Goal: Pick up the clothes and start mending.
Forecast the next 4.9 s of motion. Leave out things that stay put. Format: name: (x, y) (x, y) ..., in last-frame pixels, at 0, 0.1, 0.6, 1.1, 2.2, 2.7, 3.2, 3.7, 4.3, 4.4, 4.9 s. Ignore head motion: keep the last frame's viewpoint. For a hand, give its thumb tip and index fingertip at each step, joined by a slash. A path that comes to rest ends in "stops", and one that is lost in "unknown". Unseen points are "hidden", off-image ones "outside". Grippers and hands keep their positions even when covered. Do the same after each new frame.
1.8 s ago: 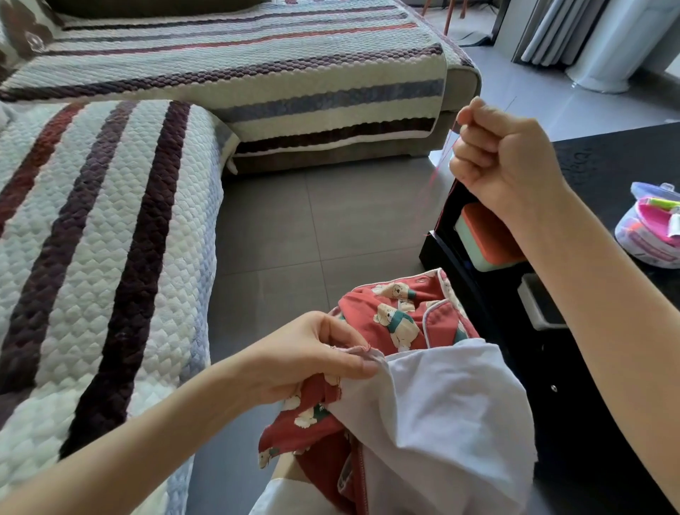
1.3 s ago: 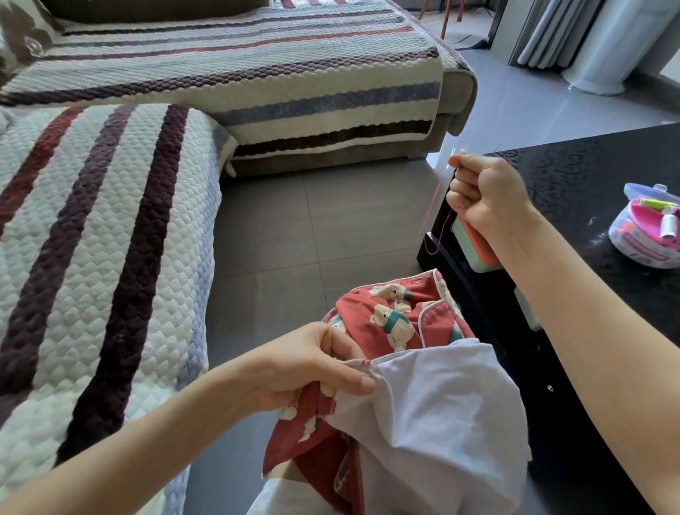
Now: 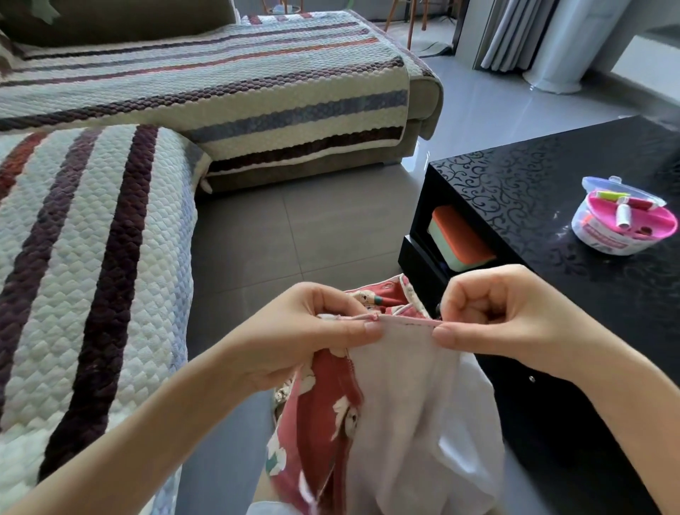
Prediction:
red bear-print garment with white inside: (385, 404) (395, 406) (404, 392) (402, 375) (404, 374) (402, 375) (402, 382) (402, 393) (394, 396) (393, 398) (404, 392)
sewing needle with red thread: hidden hidden (436, 321) (408, 323) (406, 323) (402, 323) (411, 316) (403, 301) (394, 302) (412, 293) (522, 233)
left hand: (384, 337)/(378, 343) (401, 342)/(392, 347) (408, 341)/(408, 348) (404, 340)/(403, 345) (410, 337)/(412, 343) (405, 333)/(415, 341) (416, 318)/(422, 321) (426, 315)/(414, 316) (405, 310)/(405, 313) (408, 312)/(406, 315) (370, 315)/(372, 313)
right hand: (435, 340)/(462, 340) (457, 341)/(486, 343) (445, 311)/(432, 323) (416, 318)/(411, 328) (405, 322)/(407, 332) (408, 332)/(404, 332) (410, 326)/(398, 326) (411, 322)/(403, 311) (410, 301)/(398, 307) (408, 313)/(393, 321) (531, 217)/(516, 222)

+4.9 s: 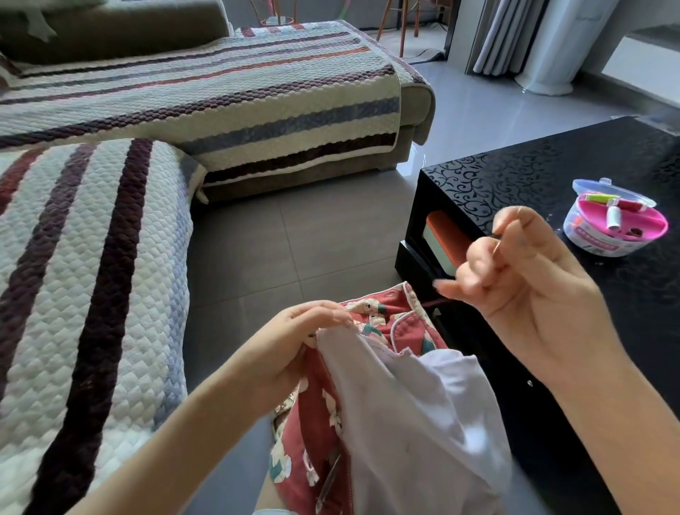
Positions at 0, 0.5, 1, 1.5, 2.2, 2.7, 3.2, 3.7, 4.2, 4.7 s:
sewing needle with red thread: (497, 244) (424, 263) (372, 265) (378, 252) (468, 229) (417, 260) (359, 330) (435, 216) (431, 194) (445, 216)
left hand: (355, 328)/(356, 326) (339, 282)/(343, 291) (360, 224)/(371, 238) (384, 212)/(380, 221) (342, 348)/(338, 359) (324, 358)/(327, 355) (330, 361)/(333, 365) (344, 371)/(348, 365) (360, 379)/(358, 379) (356, 391)/(351, 386)
right hand: (505, 228)/(491, 234) (428, 265)/(416, 270) (382, 271)/(376, 280) (376, 249)/(372, 211) (461, 237)/(451, 244) (422, 267)/(413, 268) (354, 349)/(359, 358) (433, 215)/(435, 229) (428, 194)/(431, 201) (415, 218)/(423, 221)

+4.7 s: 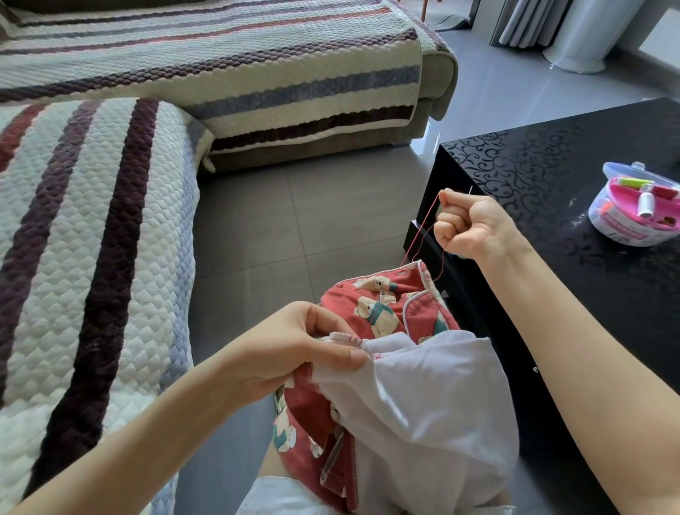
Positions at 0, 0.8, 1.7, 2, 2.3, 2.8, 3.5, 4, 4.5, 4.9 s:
sewing needle with red thread: (470, 192) hidden hidden (461, 345) (447, 327) (424, 341) (422, 341) (426, 342) (421, 340) (416, 321)
left hand: (373, 370)/(366, 364) (366, 332)/(377, 330) (382, 346)/(395, 357) (404, 359)/(407, 357) (411, 348)/(418, 350) (405, 340)/(422, 354) (407, 340)/(425, 353) (410, 342)/(422, 359) (417, 349)/(425, 361) (417, 327)/(421, 328)
right hand: (436, 194)/(446, 197) (369, 321)/(375, 345) (396, 364)/(397, 361) (400, 375)/(454, 376) (436, 345)/(433, 345) (431, 337)/(428, 351) (423, 341)/(427, 356) (431, 337)/(435, 354) (418, 338)/(418, 352) (419, 328)/(417, 341)

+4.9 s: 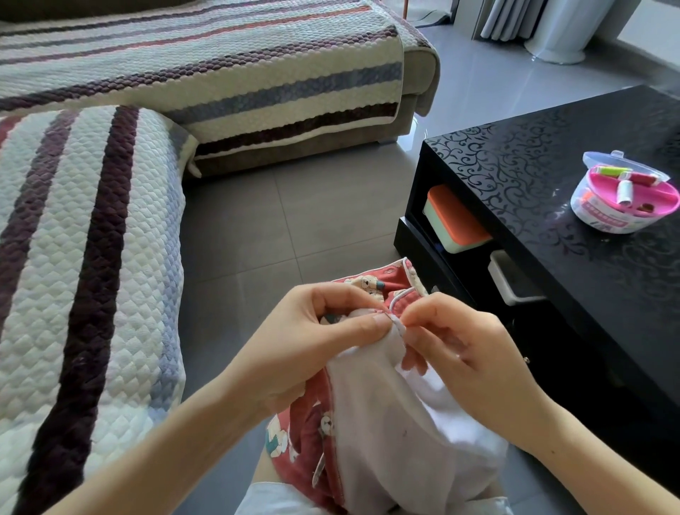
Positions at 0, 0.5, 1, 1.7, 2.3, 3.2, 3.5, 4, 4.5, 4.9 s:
sewing needle with red thread: (395, 320) (389, 303) (489, 227) (378, 286) (428, 233) (508, 237) (365, 288) (408, 312) (496, 206) (512, 185)
left hand: (394, 326)/(399, 327) (406, 315)/(406, 314) (386, 305)/(385, 308) (368, 272)/(374, 283) (371, 276)/(377, 290) (345, 290)/(348, 325) (347, 284)/(357, 312) (339, 284)/(346, 307) (332, 288)/(346, 295) (336, 349)/(330, 336)
right hand: (399, 327)/(397, 340) (395, 306)/(385, 303) (465, 253)/(452, 262) (391, 292)/(378, 298) (424, 265)/(410, 270) (508, 244)/(504, 236) (371, 306)/(351, 287) (383, 310)/(396, 328) (452, 208)/(451, 218) (469, 185)/(465, 190)

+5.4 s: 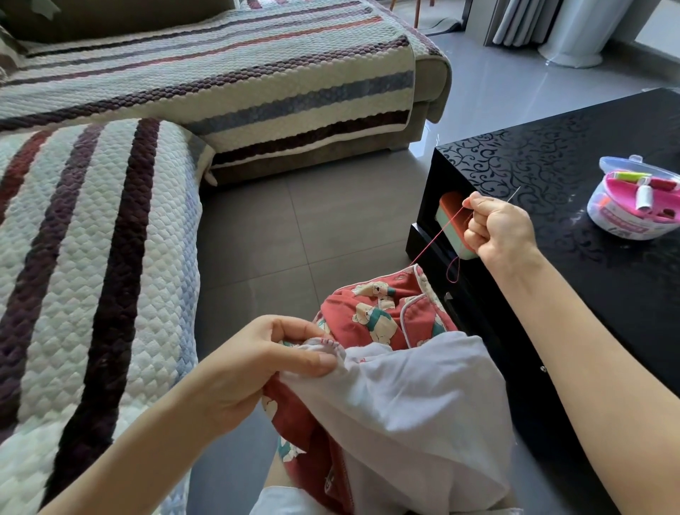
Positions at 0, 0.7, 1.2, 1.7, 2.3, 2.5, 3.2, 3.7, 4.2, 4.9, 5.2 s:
red bear-print garment with white inside: (391, 393) (391, 390) (402, 393) (402, 383) (400, 386) (399, 387) (401, 390) (401, 391) stops
sewing needle with red thread: (512, 195) (483, 262) (450, 338) (421, 334) (419, 339) (417, 340) (420, 343) (420, 346) (417, 358) (407, 323) (408, 313)
left hand: (337, 376)/(344, 366) (358, 339)/(372, 326) (417, 366)/(412, 352) (409, 344)/(420, 340) (404, 348)/(411, 353) (405, 351)/(414, 352) (409, 355)/(415, 358) (407, 365)/(403, 371) (411, 376)/(404, 388) (413, 337)/(417, 337) (425, 318)/(423, 318)
right hand: (469, 200)/(467, 202) (410, 335)/(432, 338) (422, 343)/(439, 347) (424, 328)/(427, 341) (422, 334)/(427, 346) (420, 336)/(427, 350) (424, 339)/(426, 352) (425, 341)/(428, 355) (416, 351)/(422, 364) (408, 335)/(404, 318) (419, 311)/(404, 317)

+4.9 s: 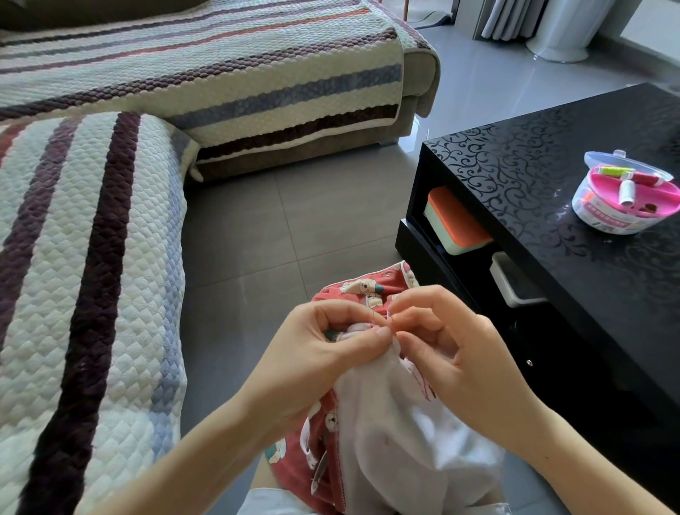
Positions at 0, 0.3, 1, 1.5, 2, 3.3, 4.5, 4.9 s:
red bear-print garment with white inside: (380, 395) (380, 398) (382, 397) (382, 393) (380, 393) (375, 394) (374, 406) (373, 407)
sewing needle with red thread: (389, 323) (389, 313) (479, 228) (378, 300) (370, 307) (370, 336) (436, 172) (442, 168)
left hand: (395, 338)/(399, 338) (407, 318)/(405, 318) (376, 320)/(376, 314) (363, 307)/(380, 315) (372, 311)/(380, 320) (348, 313)/(353, 343) (364, 378)/(354, 363) (364, 403)/(356, 379)
right hand: (391, 335)/(386, 319) (400, 312)/(385, 317) (474, 252)/(449, 260) (397, 295)/(378, 295) (384, 309)/(367, 306) (364, 334)/(355, 335) (436, 169)/(446, 188) (437, 163)/(461, 182)

